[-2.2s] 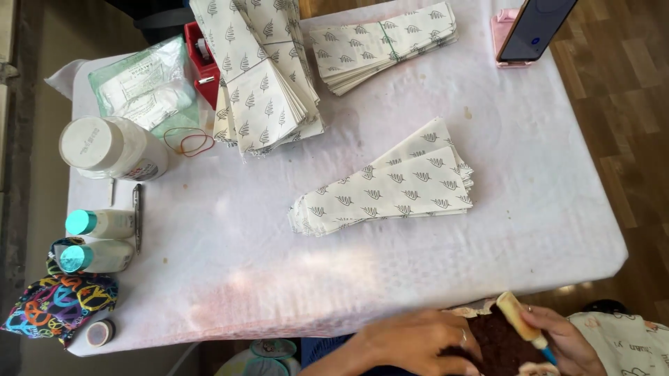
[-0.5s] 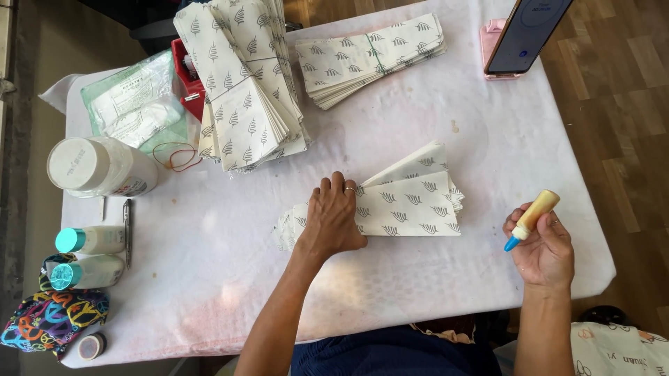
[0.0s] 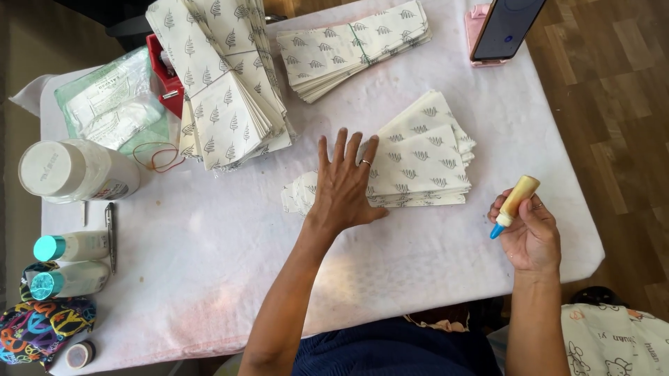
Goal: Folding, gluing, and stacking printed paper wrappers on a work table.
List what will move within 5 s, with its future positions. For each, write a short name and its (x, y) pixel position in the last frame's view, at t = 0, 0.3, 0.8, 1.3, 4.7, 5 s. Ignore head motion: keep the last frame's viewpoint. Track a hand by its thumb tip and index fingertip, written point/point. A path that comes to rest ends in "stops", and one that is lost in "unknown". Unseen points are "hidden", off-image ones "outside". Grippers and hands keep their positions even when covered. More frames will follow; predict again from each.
glue bottle with blue tip: (515, 203) (518, 201) (543, 216) (524, 236) (506, 240) (521, 248)
printed paper wrapper: hidden hidden (389, 179) (406, 226) (389, 233) (405, 226)
left hand: (385, 213)/(372, 146) (375, 194)/(380, 189) (370, 203)/(381, 197) (389, 249)/(394, 242) (373, 346)/(343, 370) (389, 256)/(383, 244)
right hand: (524, 200)/(513, 195) (523, 205)/(528, 193) (545, 219)/(562, 205) (529, 240)/(544, 229) (518, 246)/(523, 235) (527, 254)/(535, 244)

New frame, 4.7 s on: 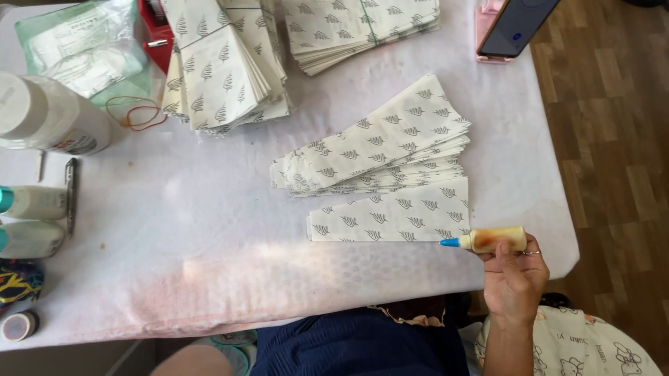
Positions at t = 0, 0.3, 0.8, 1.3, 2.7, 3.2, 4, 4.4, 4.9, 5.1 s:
glue bottle with blue tip: (491, 240) (506, 249) (506, 250) (492, 242) (421, 245) (356, 245) (460, 279) (449, 277) (482, 252) (440, 260)
printed paper wrapper: (393, 214) (397, 215) (398, 219) (403, 221) (395, 218) (401, 220) (396, 224) (400, 222) (394, 224) (396, 240)
left hand: (365, 332)/(333, 356) (376, 247)/(372, 233) (359, 243)/(365, 234) (360, 230)/(356, 240) (355, 205)/(346, 218) (359, 207)/(352, 214) (381, 273)/(383, 241) (358, 281)/(366, 243) (399, 274)/(383, 217) (413, 306)/(401, 239)
right hand: (503, 246)/(508, 237) (511, 255)/(519, 246) (513, 254)/(521, 245) (501, 245)/(507, 239) (421, 250)/(432, 237) (357, 250)/(366, 239) (475, 268)/(451, 241) (468, 268)/(449, 245) (504, 244)/(480, 227) (455, 245)/(428, 224)

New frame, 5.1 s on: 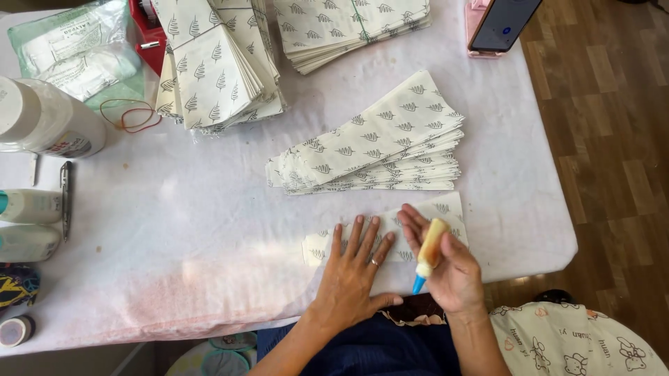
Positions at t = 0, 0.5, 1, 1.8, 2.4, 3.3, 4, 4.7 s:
glue bottle with blue tip: (431, 250) (524, 221) (522, 223) (523, 226) (539, 228) (500, 228) (432, 234) (449, 225)
printed paper wrapper: (387, 232) (390, 273) (218, 227) (217, 234) stops
printed paper wrapper: hidden hidden hidden (395, 206) (393, 212) (390, 219) stops
left hand: (406, 298)/(392, 231) (374, 293)/(382, 271) (216, 237)/(197, 239) (343, 238)/(350, 233) (340, 243)/(351, 240) (346, 220)/(336, 224) stops
right hand: (445, 234)/(418, 215) (542, 211)/(522, 199) (544, 211)/(522, 202) (545, 214)/(519, 206) (553, 231)/(549, 226) (501, 230)/(517, 221) (435, 239)/(443, 226) (453, 232)/(458, 224)

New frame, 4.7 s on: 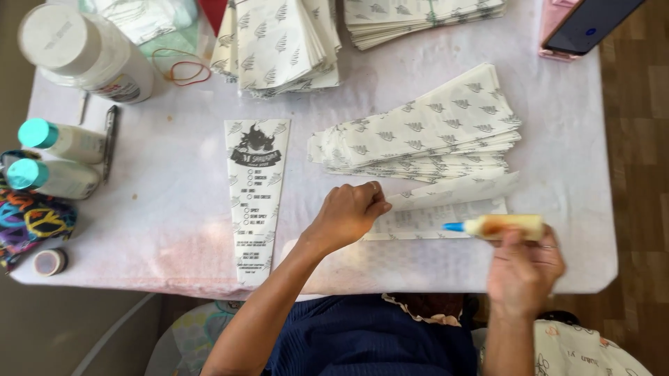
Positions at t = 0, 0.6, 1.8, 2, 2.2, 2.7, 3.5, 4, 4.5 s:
glue bottle with blue tip: (502, 227) (534, 237) (561, 240) stops
printed paper wrapper: (431, 209) (426, 210) (425, 211) (425, 211) (426, 212) (417, 215) stops
left hand: (384, 205)/(372, 212) (384, 215)/(373, 217) (384, 243)/(387, 239) (385, 244)/(387, 239) (385, 245)/(388, 241) (363, 234)/(374, 232) (373, 250)/(399, 236) (400, 243)/(399, 235) (403, 216)/(405, 197)
right hand: (501, 234)/(507, 227) (542, 240)/(554, 236) (470, 237)/(466, 237) (470, 237)/(467, 238) (470, 238)/(467, 238) (459, 244)/(457, 239) (435, 243)/(438, 237) (434, 236)/(433, 207) (446, 234)/(457, 190)

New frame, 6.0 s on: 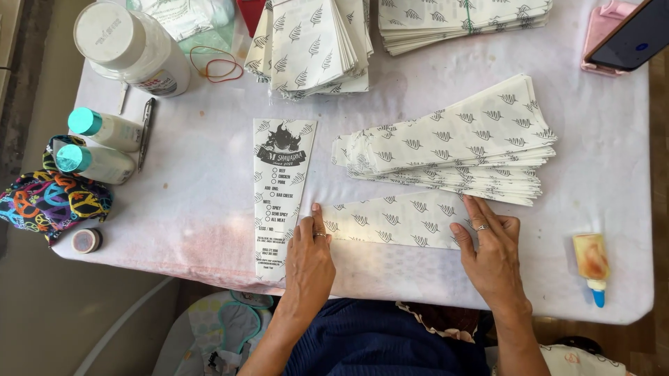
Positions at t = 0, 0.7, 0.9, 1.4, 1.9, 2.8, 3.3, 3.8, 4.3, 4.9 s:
printed paper wrapper: (402, 219) (407, 222) (407, 221) (406, 221) (406, 219) (410, 220) (410, 220) (410, 220) (413, 221) (418, 272)
brown cloth with peach trim: (441, 321) (441, 321) (441, 321) (441, 321) (441, 321) (458, 321) (464, 321) (489, 331) (441, 324) (446, 330)
left hand: (323, 240)/(315, 206) (333, 242)/(339, 235) (336, 240)/(337, 240) (357, 232)/(365, 218) (327, 238)/(322, 205) (445, 330)/(435, 335) (466, 315)/(463, 322) (464, 320)/(471, 323) (415, 264)/(417, 240) (395, 303)/(388, 264)
right hand: (453, 228)/(467, 197) (446, 251)/(448, 244) (448, 250)/(449, 244) (440, 238)/(442, 228) (454, 250)/(466, 196) (579, 326)/(515, 303) (511, 375)/(514, 297) (492, 357)/(511, 315) (473, 340)/(453, 326) (476, 234)/(483, 212)

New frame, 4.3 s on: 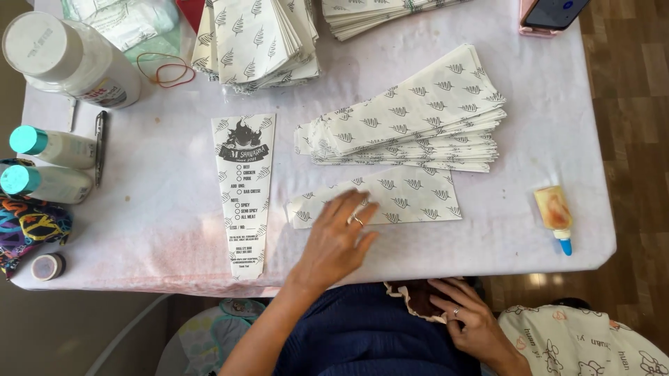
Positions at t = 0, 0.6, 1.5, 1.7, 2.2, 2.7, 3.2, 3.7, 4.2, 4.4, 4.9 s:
glue bottle with blue tip: (554, 214) (554, 214) (554, 214) (550, 209) (493, 222) (518, 221) (494, 222) (361, 225) (500, 209) (530, 216) (532, 225)
printed paper wrapper: (378, 197) (392, 248) (231, 201) stops
left hand: (383, 238)/(381, 214) (373, 282)/(359, 243) (357, 233)/(357, 221) (360, 230)/(359, 220) (349, 208)/(346, 211) (348, 205)/(343, 207) (347, 199)/(342, 204) (347, 193)/(341, 199) (345, 223)/(350, 228) (344, 231)/(354, 229) (341, 234)/(352, 230)
right hand: (455, 307)/(434, 297) (438, 200)/(440, 177) (467, 221)/(468, 209) (545, 215)/(566, 203) (492, 232)/(503, 213) (507, 224)/(524, 214) (486, 225)/(502, 215) (364, 230)/(375, 217) (504, 200)/(523, 185) (535, 212)/(542, 199) (447, 231)/(444, 226)

